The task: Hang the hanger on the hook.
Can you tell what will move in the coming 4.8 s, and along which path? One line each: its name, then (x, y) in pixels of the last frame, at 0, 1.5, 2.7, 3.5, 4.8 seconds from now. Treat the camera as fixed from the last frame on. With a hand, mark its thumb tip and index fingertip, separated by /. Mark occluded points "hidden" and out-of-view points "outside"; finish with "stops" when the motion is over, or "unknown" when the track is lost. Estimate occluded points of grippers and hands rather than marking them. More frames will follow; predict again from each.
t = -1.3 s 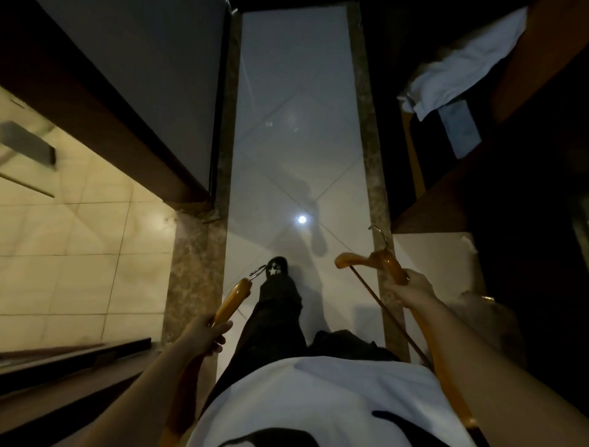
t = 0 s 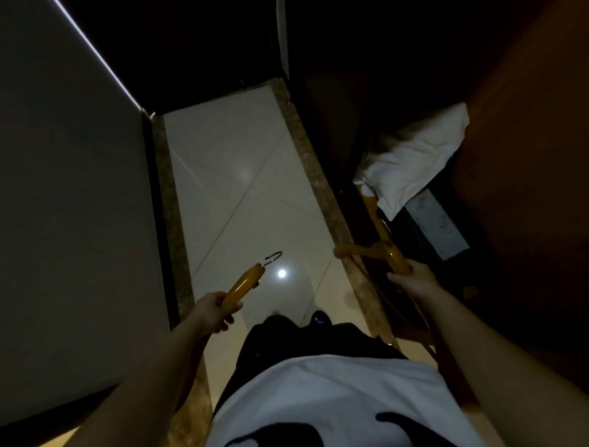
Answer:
wooden hanger with metal hook: (241, 287) (385, 85) outside hidden hidden
wooden hanger with metal hook: (391, 257) (470, 168) outside hidden hidden
left hand: (240, 303)/(235, 304) (371, 91)/(365, 92) outside unknown
right hand: (385, 275)/(390, 265) (461, 173)/(473, 180) unknown

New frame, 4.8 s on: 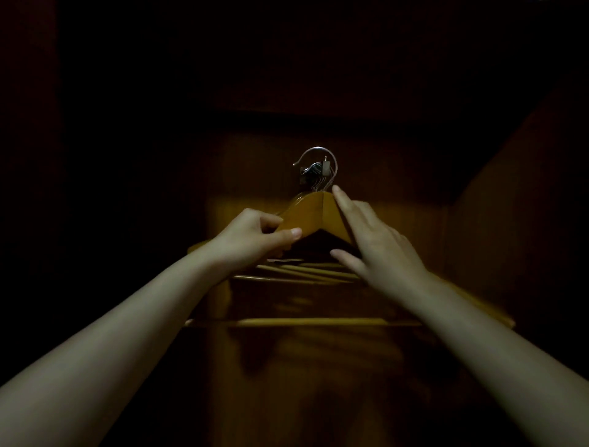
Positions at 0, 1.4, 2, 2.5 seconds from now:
wooden hanger with metal hook: (320, 217) (327, 202) (323, 211) (320, 210)
left hand: (302, 229)/(298, 242) (301, 226)/(302, 192) (291, 239)/(289, 203) (280, 237)/(282, 203)
right hand: (328, 248)/(337, 179) (334, 219)/(339, 175) (332, 240)/(342, 195) (332, 249)/(339, 199)

